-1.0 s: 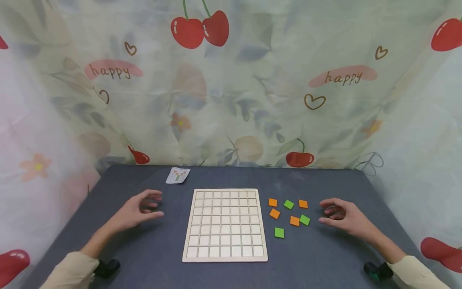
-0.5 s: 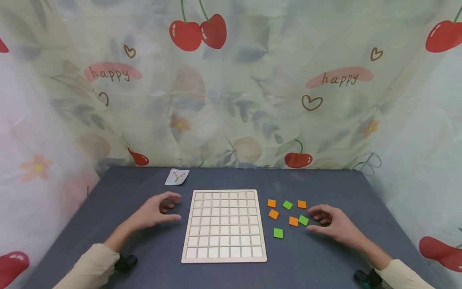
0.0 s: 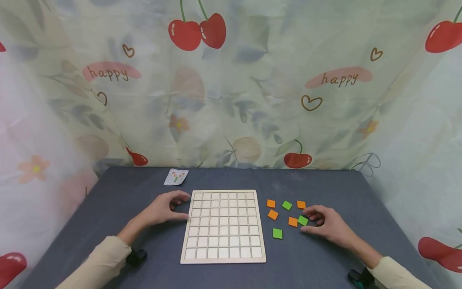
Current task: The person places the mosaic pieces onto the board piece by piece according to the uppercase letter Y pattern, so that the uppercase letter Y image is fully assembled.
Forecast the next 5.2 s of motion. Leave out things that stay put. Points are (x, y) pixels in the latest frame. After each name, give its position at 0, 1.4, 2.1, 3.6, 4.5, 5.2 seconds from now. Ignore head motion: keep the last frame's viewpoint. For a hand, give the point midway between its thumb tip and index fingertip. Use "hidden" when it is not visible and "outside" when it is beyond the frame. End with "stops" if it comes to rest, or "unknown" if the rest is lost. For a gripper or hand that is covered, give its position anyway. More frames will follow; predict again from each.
green square mosaic tile: (302, 220) (305, 215) (296, 213) (260, 225) (237, 233) (227, 237)
right hand: (299, 217) (300, 214) (293, 212) (258, 224) (236, 231) (226, 234)

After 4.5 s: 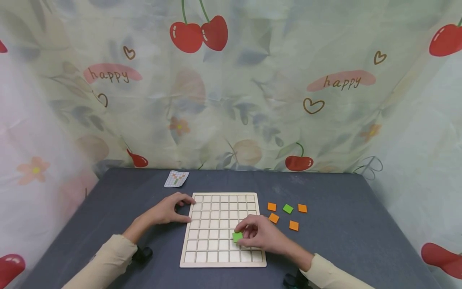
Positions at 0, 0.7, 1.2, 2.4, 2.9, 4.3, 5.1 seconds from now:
green square mosaic tile: (238, 237) (228, 241) (226, 242) stops
right hand: (236, 234) (226, 238) (224, 240) (221, 242) (224, 240) (270, 231) (275, 234)

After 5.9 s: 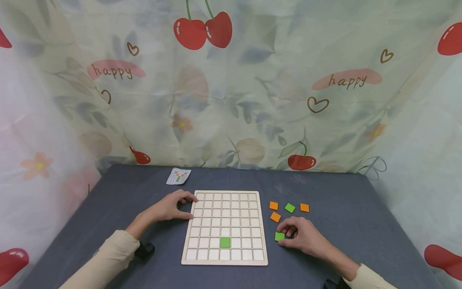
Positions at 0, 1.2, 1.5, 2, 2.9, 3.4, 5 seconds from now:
green square mosaic tile: (279, 236) (278, 232) (273, 232) (261, 233) (247, 233) (238, 233) (226, 231)
right hand: (275, 234) (275, 230) (269, 230) (259, 231) (246, 232) (238, 232) (225, 229)

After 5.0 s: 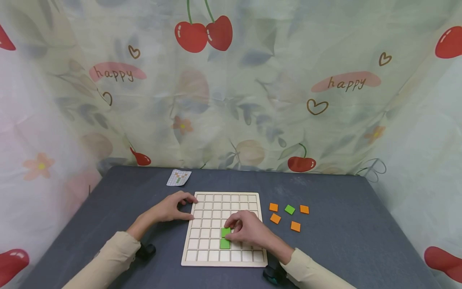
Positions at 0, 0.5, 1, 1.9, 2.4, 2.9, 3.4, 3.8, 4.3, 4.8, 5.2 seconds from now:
right hand: (225, 230) (224, 231) (224, 231) (246, 224) (267, 223) (283, 218) (289, 212) (289, 209) stops

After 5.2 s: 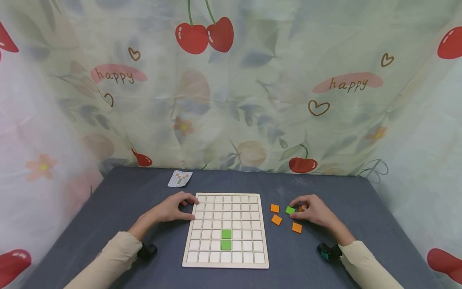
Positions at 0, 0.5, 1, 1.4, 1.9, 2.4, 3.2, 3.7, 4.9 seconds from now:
green square mosaic tile: (290, 210) (290, 209) (291, 209) (285, 213) (274, 216) (265, 217) (246, 221) (235, 223) (227, 224)
right hand: (288, 209) (288, 208) (289, 208) (284, 212) (274, 215) (264, 216) (246, 219) (235, 221) (227, 222)

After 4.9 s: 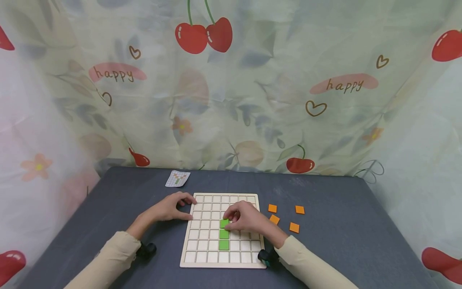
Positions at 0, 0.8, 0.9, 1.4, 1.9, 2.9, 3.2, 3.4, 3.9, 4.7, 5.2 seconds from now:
orange square mosaic tile: (295, 227) (295, 227) (295, 227) (295, 227) (295, 227) (295, 227) (295, 227) (295, 227) (295, 227) (293, 225) (284, 223)
right hand: (225, 221) (233, 219) (236, 218) (257, 216) (274, 218) (290, 219) (289, 221) (289, 223) (290, 224) (288, 222) (280, 222)

